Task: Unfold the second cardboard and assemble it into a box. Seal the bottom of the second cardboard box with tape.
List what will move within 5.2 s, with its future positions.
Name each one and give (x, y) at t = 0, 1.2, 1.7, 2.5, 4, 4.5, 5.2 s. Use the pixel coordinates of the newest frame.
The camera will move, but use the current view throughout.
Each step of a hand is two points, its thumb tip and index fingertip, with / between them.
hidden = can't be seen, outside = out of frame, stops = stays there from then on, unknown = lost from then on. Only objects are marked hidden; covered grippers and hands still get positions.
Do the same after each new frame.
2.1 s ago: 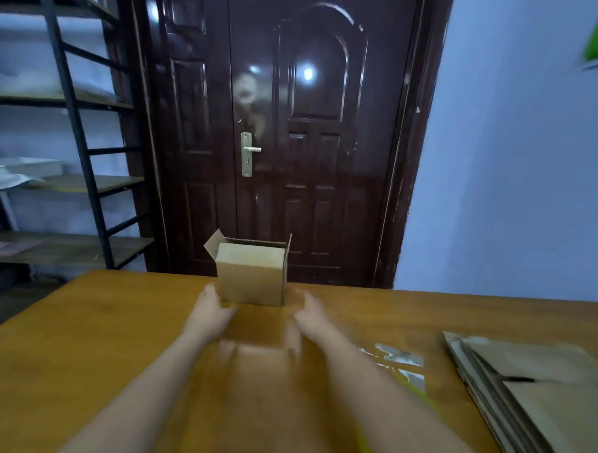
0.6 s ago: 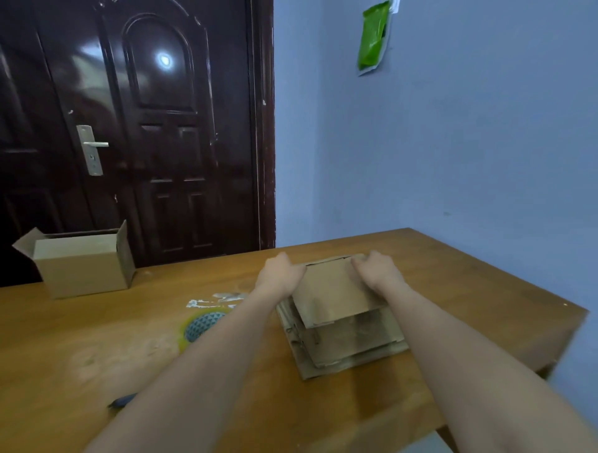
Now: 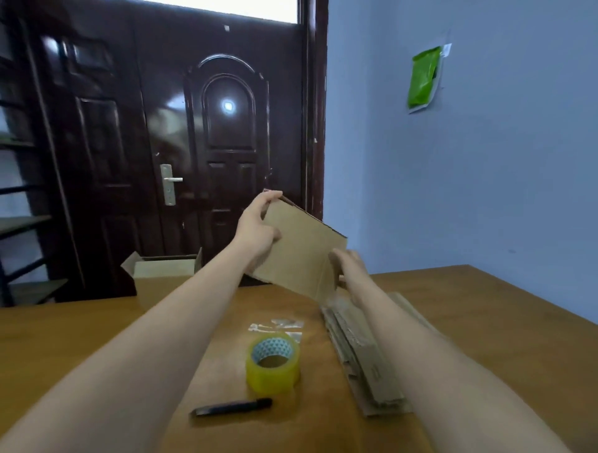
small brown cardboard box: (297, 250) (166, 329) (167, 326) (166, 323) (170, 332) stops
yellowish roll of packing tape: (273, 364) (273, 364) (273, 364) (273, 364) (273, 364) (273, 364) (280, 350)
left hand: (277, 237)/(285, 193) (103, 257)/(105, 241) (103, 289)/(140, 275) (123, 320)/(165, 285) (136, 290)/(150, 286) (246, 324)/(254, 321) (288, 361)/(270, 354)
right hand: (331, 251)/(332, 254) (183, 339)/(216, 283) (184, 302)/(213, 267) (194, 291)/(189, 286) (200, 291)/(202, 285) (283, 314)/(271, 315) (281, 354)/(279, 343)

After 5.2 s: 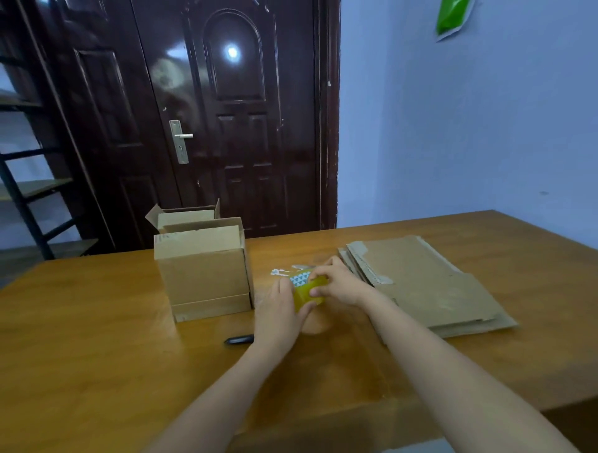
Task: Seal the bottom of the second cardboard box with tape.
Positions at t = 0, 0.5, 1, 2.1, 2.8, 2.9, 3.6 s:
yellowish roll of packing tape: (306, 290) (306, 261) (304, 223) (240, 194) (291, 207) (292, 210) (295, 222)
left hand: (314, 298)/(297, 291) (292, 268)/(287, 260) (286, 213)/(284, 219) (159, 172)/(165, 171) (134, 200)/(143, 200) (137, 201)/(146, 201) (163, 228)/(173, 232)
right hand: (306, 292)/(304, 283) (306, 260)/(309, 249) (297, 215)/(302, 217) (212, 167)/(235, 186) (254, 191)/(283, 196) (256, 192)/(283, 200) (264, 201)/(286, 210)

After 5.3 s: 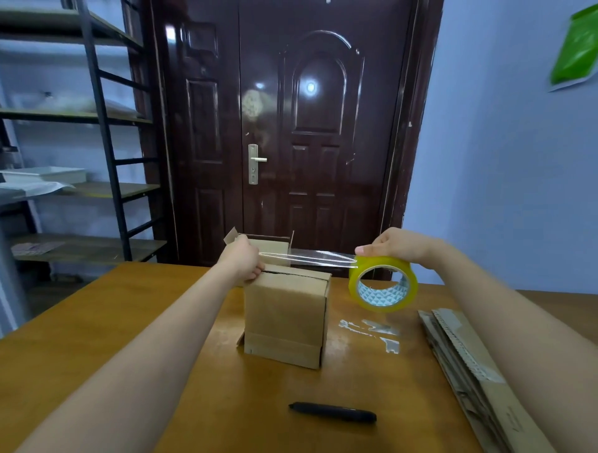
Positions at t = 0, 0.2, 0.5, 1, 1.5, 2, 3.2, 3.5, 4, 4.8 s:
small brown cardboard box: (286, 316) (287, 315) (286, 315) (286, 316) (286, 318) (285, 316) (281, 315) (283, 324) (281, 329) (284, 331)
yellowish roll of packing tape: (383, 282) (376, 288) (367, 299) (358, 308) (358, 312) (357, 315) (351, 324) (352, 334) (349, 339) (350, 339)
left hand: (255, 248)/(264, 255) (251, 244)/(252, 246) (240, 243)/(236, 236) (240, 250)/(243, 253) (243, 252)/(250, 255) (243, 259)/(246, 263) (244, 279)/(254, 275) (244, 284)/(258, 289) (252, 293)/(247, 293) (314, 298)/(322, 287)
right hand: (352, 246)/(372, 267) (343, 253)/(367, 270) (334, 265)/(358, 282) (326, 277)/(345, 293) (327, 281)/(344, 294) (327, 282)/(343, 296) (323, 290)/(343, 306) (322, 304)/(341, 317) (320, 310)/(333, 314) (322, 311)/(335, 311)

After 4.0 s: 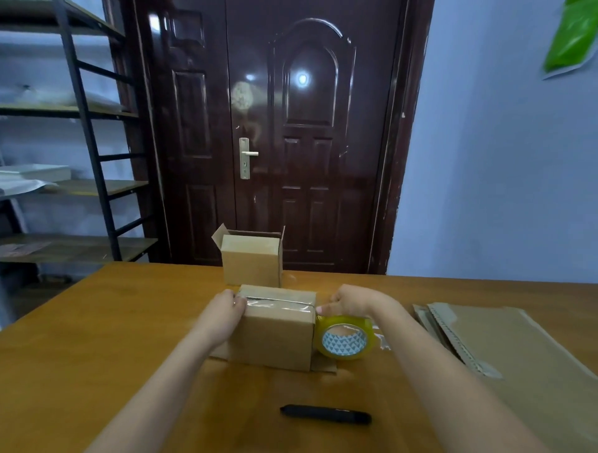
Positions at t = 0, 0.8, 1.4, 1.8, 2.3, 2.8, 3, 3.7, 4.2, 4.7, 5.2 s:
small brown cardboard box: (273, 330) (275, 332) (278, 341) stops
black utility knife: (326, 414) (326, 414) (326, 414) (326, 414) (318, 413) (364, 353) (367, 346) (356, 324) (355, 339) (350, 328) (319, 412)
left hand: (242, 293)/(237, 293) (306, 297)/(314, 285) (320, 316)/(320, 298) (317, 312)/(323, 297) (315, 311)/(319, 297) (308, 301)/(321, 298) (308, 304)/(322, 299) (310, 305)/(323, 300) (318, 304)/(333, 300) (320, 305)/(334, 297) (316, 304)/(331, 293)
right hand: (313, 309)/(326, 313) (315, 310)/(328, 309) (332, 296)/(335, 304) (335, 276)/(340, 287) (324, 413)/(325, 396) (362, 365)/(360, 356) (372, 358)/(361, 337) (367, 338)/(354, 322) (360, 344)/(362, 351) (350, 327)/(352, 327) (332, 421)/(313, 403)

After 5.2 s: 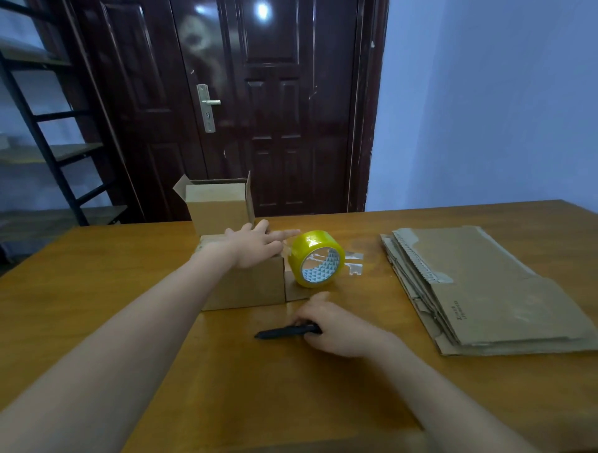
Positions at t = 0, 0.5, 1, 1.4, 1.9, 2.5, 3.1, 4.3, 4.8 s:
yellowish roll of packing tape: (316, 259) (312, 263) (314, 255) (321, 259) (309, 261) (319, 259) (351, 289) stops
left hand: (281, 238)/(296, 227) (278, 240)/(285, 221) (280, 238)/(291, 240) (279, 240)/(287, 249) (280, 242)/(286, 247) (279, 242)/(285, 249) (279, 241)/(287, 249) (223, 234)/(198, 227) (213, 234)/(209, 248)
right hand: (302, 335)/(285, 324) (293, 257)/(299, 222) (290, 246)/(289, 234) (317, 231)/(313, 223) (300, 235)/(297, 238) (330, 222)/(320, 220) (387, 281)/(374, 275) (253, 230)/(283, 219) (260, 241)/(267, 256)

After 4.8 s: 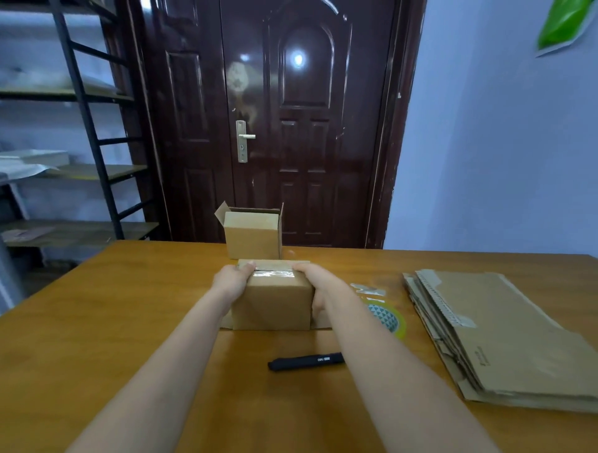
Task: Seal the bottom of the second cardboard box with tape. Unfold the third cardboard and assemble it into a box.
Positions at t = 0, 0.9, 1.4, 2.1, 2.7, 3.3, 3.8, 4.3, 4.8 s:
small brown cardboard box: (272, 297) (326, 186) (331, 250) (320, 234) stops
larger cardboard box blank with old tape: (505, 332) (505, 332) (505, 332) (505, 332) (505, 332) (505, 332) (474, 332) (475, 321) (419, 245)
left hand: (251, 258)/(244, 270) (280, 227)/(275, 210) (318, 274)/(303, 250) (311, 249)/(293, 234) (311, 254)/(296, 238) (399, 271)/(393, 235) (458, 309)/(439, 286) (472, 272)/(452, 254) (426, 186)/(407, 188)
right hand: (293, 268)/(297, 283) (346, 214)/(362, 185) (354, 260)/(361, 243) (333, 253)/(341, 243) (347, 261)/(351, 245) (441, 262)/(435, 241) (531, 317)/(543, 312) (561, 285)/(567, 295) (488, 221)/(493, 223)

